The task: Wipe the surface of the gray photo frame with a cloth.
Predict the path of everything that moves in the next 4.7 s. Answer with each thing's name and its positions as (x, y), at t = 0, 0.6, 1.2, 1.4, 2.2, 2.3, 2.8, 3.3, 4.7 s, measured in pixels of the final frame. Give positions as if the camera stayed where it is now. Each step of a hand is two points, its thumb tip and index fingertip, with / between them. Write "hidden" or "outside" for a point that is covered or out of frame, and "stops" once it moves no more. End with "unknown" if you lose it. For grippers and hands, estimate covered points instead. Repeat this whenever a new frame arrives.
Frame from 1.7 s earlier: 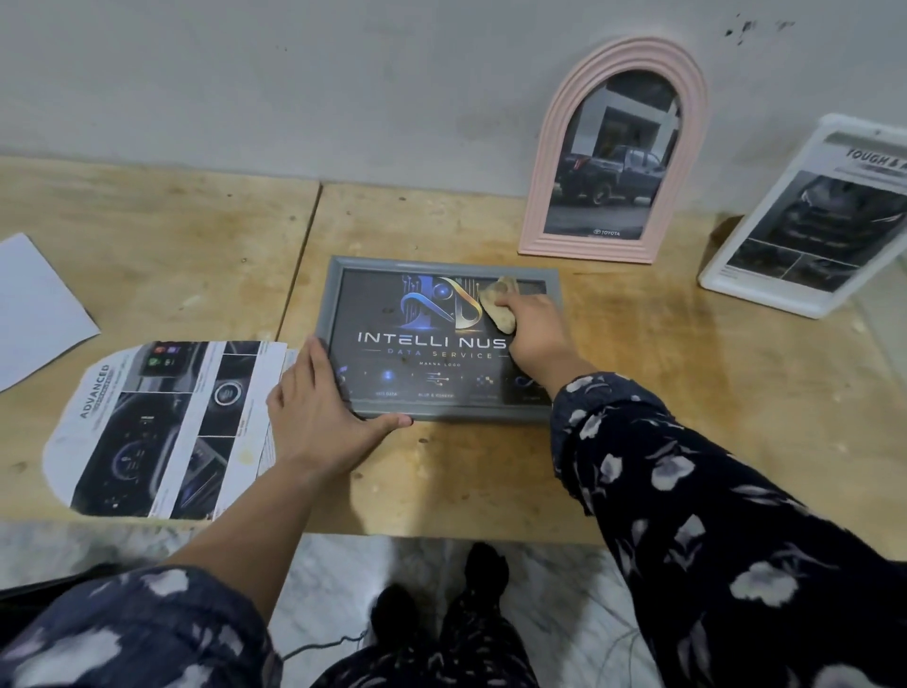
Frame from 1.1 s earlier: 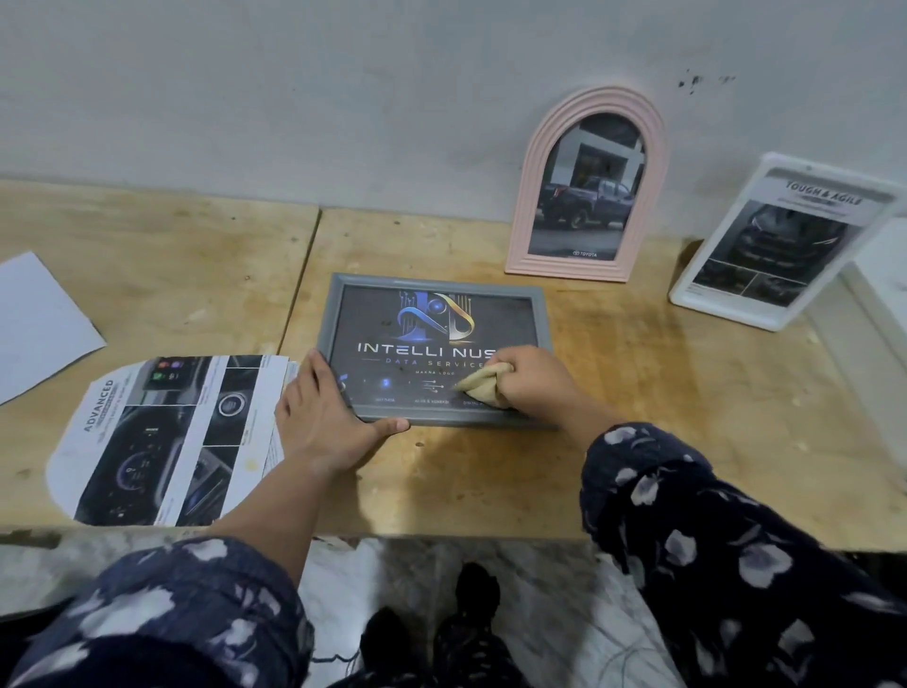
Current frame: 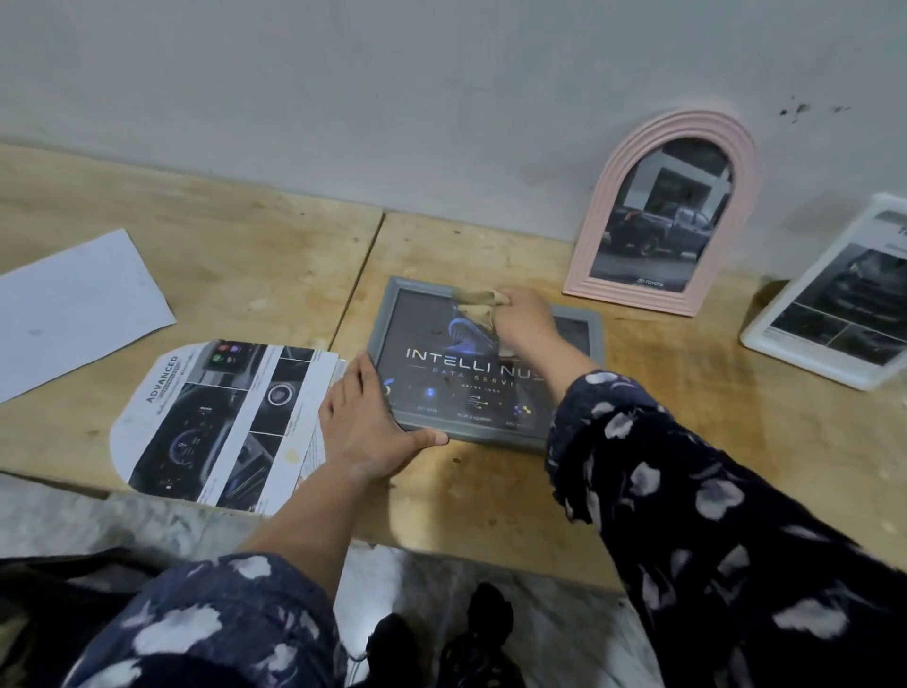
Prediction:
beige cleaning cloth: (479, 305) (441, 397) (417, 325) (406, 371) (392, 341) (389, 367) (407, 389) (443, 417) (589, 396)
left hand: (450, 430)/(360, 344) (450, 431)/(360, 345) (445, 427)/(353, 339) (442, 427)/(349, 340) (389, 420)/(319, 322) (389, 424)/(318, 324) (387, 425)/(333, 328) (371, 419)/(372, 382) (565, 444)/(539, 379)
right hand: (494, 312)/(468, 302) (470, 417)/(436, 397) (449, 356)/(415, 308) (430, 398)/(398, 364) (411, 355)/(379, 325) (408, 379)/(372, 355) (429, 380)/(399, 388) (484, 430)/(427, 408) (614, 414)/(590, 394)

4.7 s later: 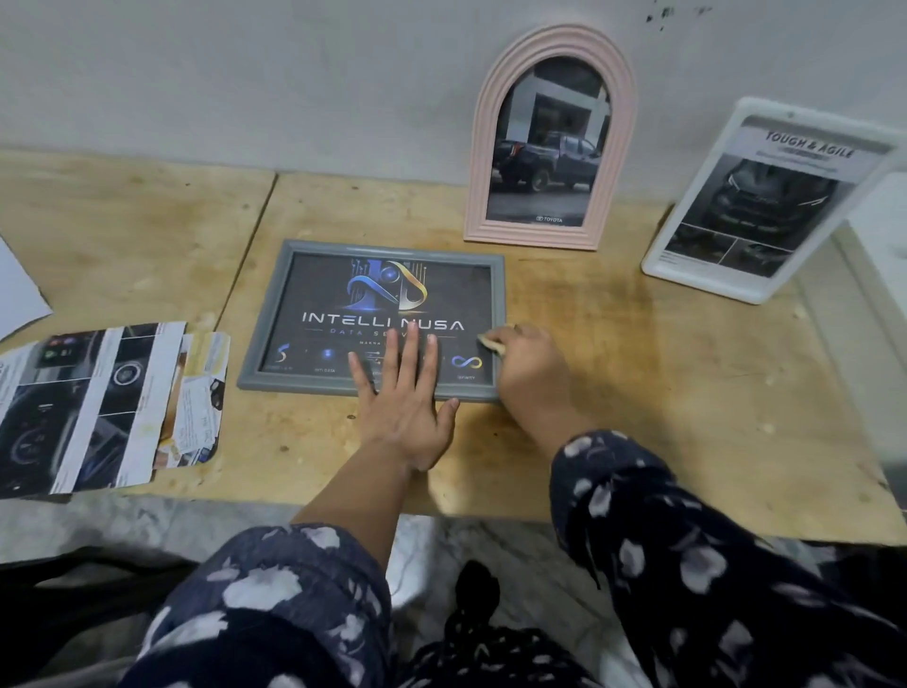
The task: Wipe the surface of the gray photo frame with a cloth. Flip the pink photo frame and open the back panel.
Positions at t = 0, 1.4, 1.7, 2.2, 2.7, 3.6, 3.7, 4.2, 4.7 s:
gray rectangular photo frame: (380, 319) (394, 319) (389, 326) (397, 333) (242, 254) (209, 107) (246, 109) (303, 132) (299, 134)
beige cleaning cloth: (492, 342) (321, 242) (428, 252) (516, 268) (409, 232) (308, 291) stops
left hand: (457, 390)/(429, 329) (281, 282)/(271, 279) (281, 284)/(273, 280) (283, 284)/(279, 293) (42, 230)/(77, 239) outside/(24, 75) (56, 81)/(77, 77) (178, 81)/(172, 85) (305, 154)/(277, 127)
right hand: (510, 356)/(490, 339) (351, 244)/(307, 242) (441, 262)/(414, 255) (514, 284)/(507, 252) (425, 238)/(400, 195) (361, 130)/(357, 111) (386, 145)/(387, 122) (406, 193)/(425, 158) (481, 211)/(471, 192)

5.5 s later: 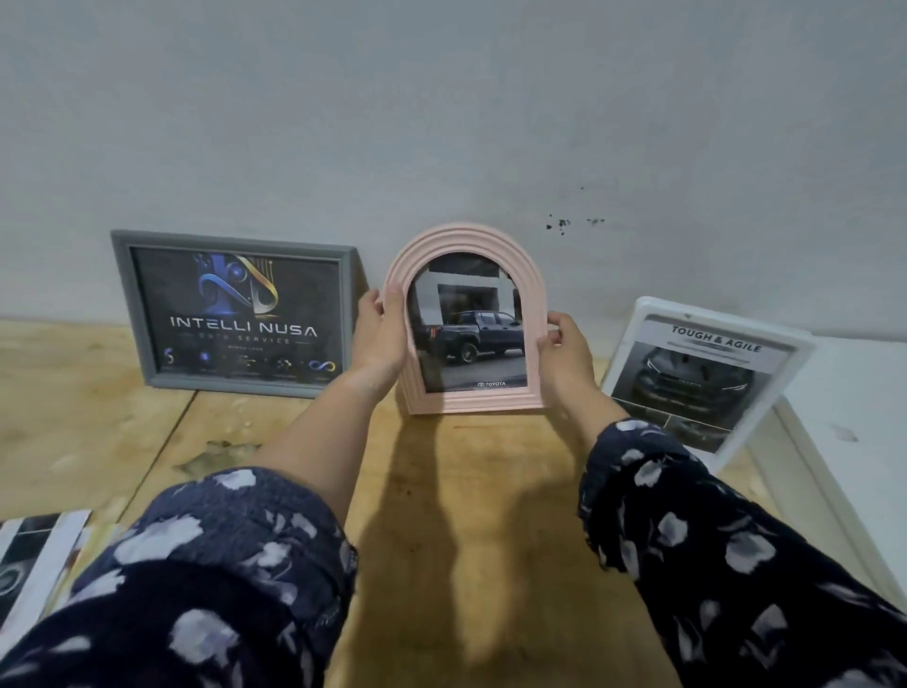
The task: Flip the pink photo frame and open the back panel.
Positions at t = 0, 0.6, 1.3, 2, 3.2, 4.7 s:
pink arched photo frame: (469, 322) (437, 417) (411, 520) (413, 515) (418, 506) (418, 506)
brown arched back panel: hidden hidden (428, 488) (428, 488) (520, 466) (660, 528)
dark truck picture with white back: (469, 322) hidden hidden hidden (410, 572) (407, 534)
left hand: (395, 275)/(385, 285) (315, 382)/(316, 398) (306, 538)/(302, 522) (331, 525)/(296, 512) (445, 478)/(419, 446) (368, 534)/(320, 499)
right hand: (548, 334)/(540, 314) (459, 451)/(431, 416) (406, 607)/(394, 585) (461, 626)/(497, 512) (610, 581)/(606, 536) (447, 564)/(501, 506)

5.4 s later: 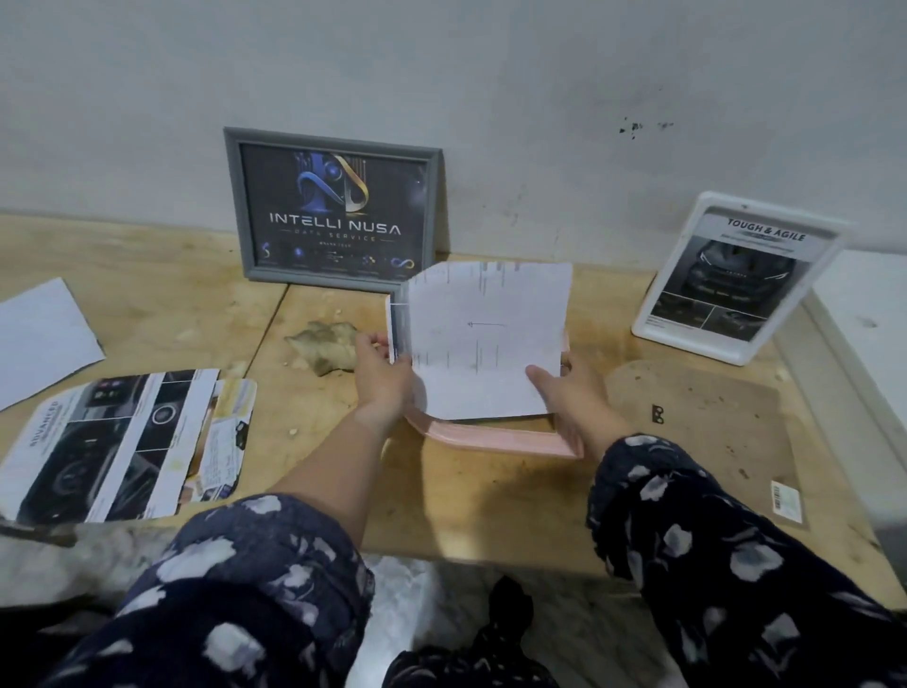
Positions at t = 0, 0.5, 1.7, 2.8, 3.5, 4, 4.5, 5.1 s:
dark truck picture with white back: (480, 339) (324, 311) (49, 367) (54, 341) stops
arched car brochure cutout: (108, 444) (108, 444) (108, 444) (148, 430) (341, 352) (479, 396) (482, 385) (478, 383)
left hand: (400, 356)/(388, 342) (225, 357)/(202, 328) outside (19, 410)/(20, 419) (240, 327)/(232, 314) (394, 387)/(391, 364) (408, 390)/(403, 355) (458, 402)/(465, 385)
right hand: (528, 364)/(550, 358) (386, 310)/(376, 315) (11, 343)/(43, 344) (194, 459)/(229, 396) (402, 362)/(420, 349) (546, 408)/(558, 379) (562, 416)/(555, 380) (599, 456)/(586, 427)

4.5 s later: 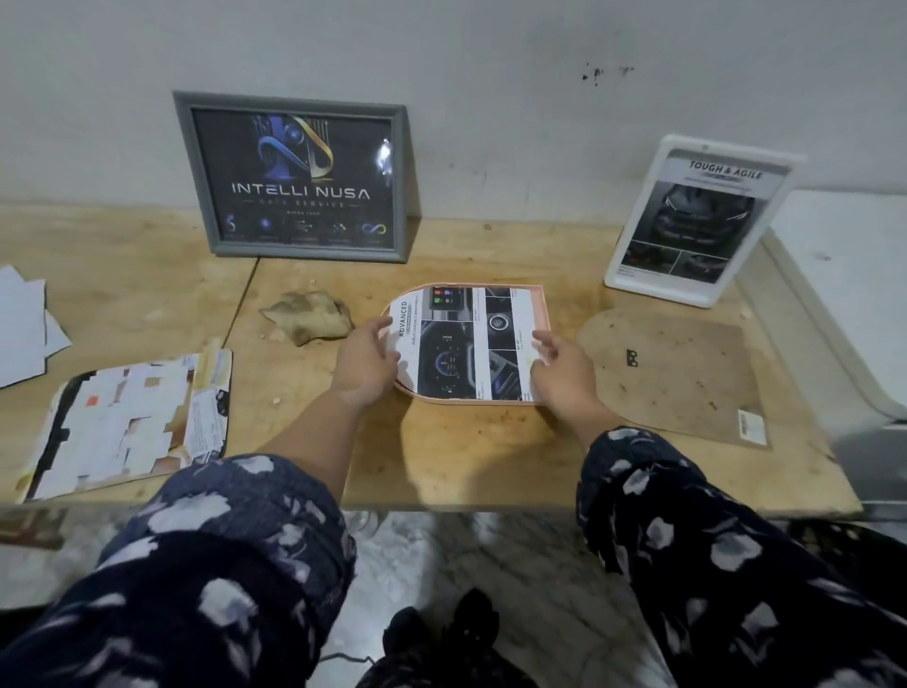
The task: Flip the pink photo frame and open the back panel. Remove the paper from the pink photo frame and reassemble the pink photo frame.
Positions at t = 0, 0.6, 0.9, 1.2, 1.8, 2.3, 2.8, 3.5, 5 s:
brown arched back panel: (672, 373) (672, 373) (661, 371) (654, 373) (645, 359) (497, 317) (466, 325) (463, 326) (467, 353)
left hand: (392, 349)/(385, 317) (442, 357)/(447, 341) (529, 358)/(540, 346) (609, 384)/(598, 350) (625, 358)/(573, 326) (459, 361)/(410, 302) (415, 360)/(371, 302) (412, 360)/(374, 311) (418, 379)/(403, 298)
right hand: (543, 363)/(535, 331) (580, 398)/(567, 373) (677, 414)/(676, 386) (743, 417)/(747, 387) (763, 395)/(747, 400) (607, 337)/(604, 316) (560, 346)/(561, 329) (549, 353)/(556, 335) (553, 380)/(552, 351)

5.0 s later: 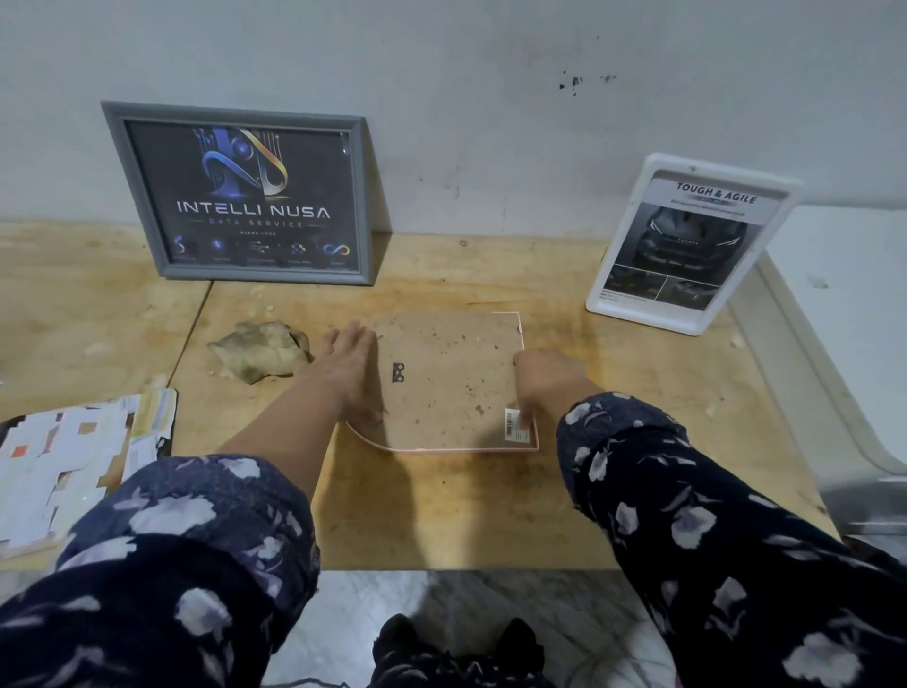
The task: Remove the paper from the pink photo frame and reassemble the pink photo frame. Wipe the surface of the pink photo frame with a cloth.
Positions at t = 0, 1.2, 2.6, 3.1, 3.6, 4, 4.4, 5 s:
beige cleaning cloth: (259, 350) (259, 350) (259, 350) (243, 353) (386, 292) (354, 293) (375, 350) (399, 430)
pink arched photo frame: (439, 382) (439, 382) (76, 375) (118, 423) (320, 381) (311, 381) (316, 382) (307, 393)
arched car brochure cutout: hidden hidden (103, 362) (135, 417) (328, 377) (318, 377) stops
left hand: (381, 419)/(365, 328) (396, 397)/(337, 318) outside outside/(36, 461) (225, 369)/(247, 385) (309, 421)/(237, 390) (331, 460)/(238, 402) (261, 410)/(224, 399)
right hand: (526, 420)/(526, 385) (416, 454)/(413, 447) (287, 334)/(281, 327) (269, 364)/(232, 353) (380, 297)/(375, 277) (367, 303)/(346, 287) (406, 369)/(370, 339) (416, 458)/(392, 415)

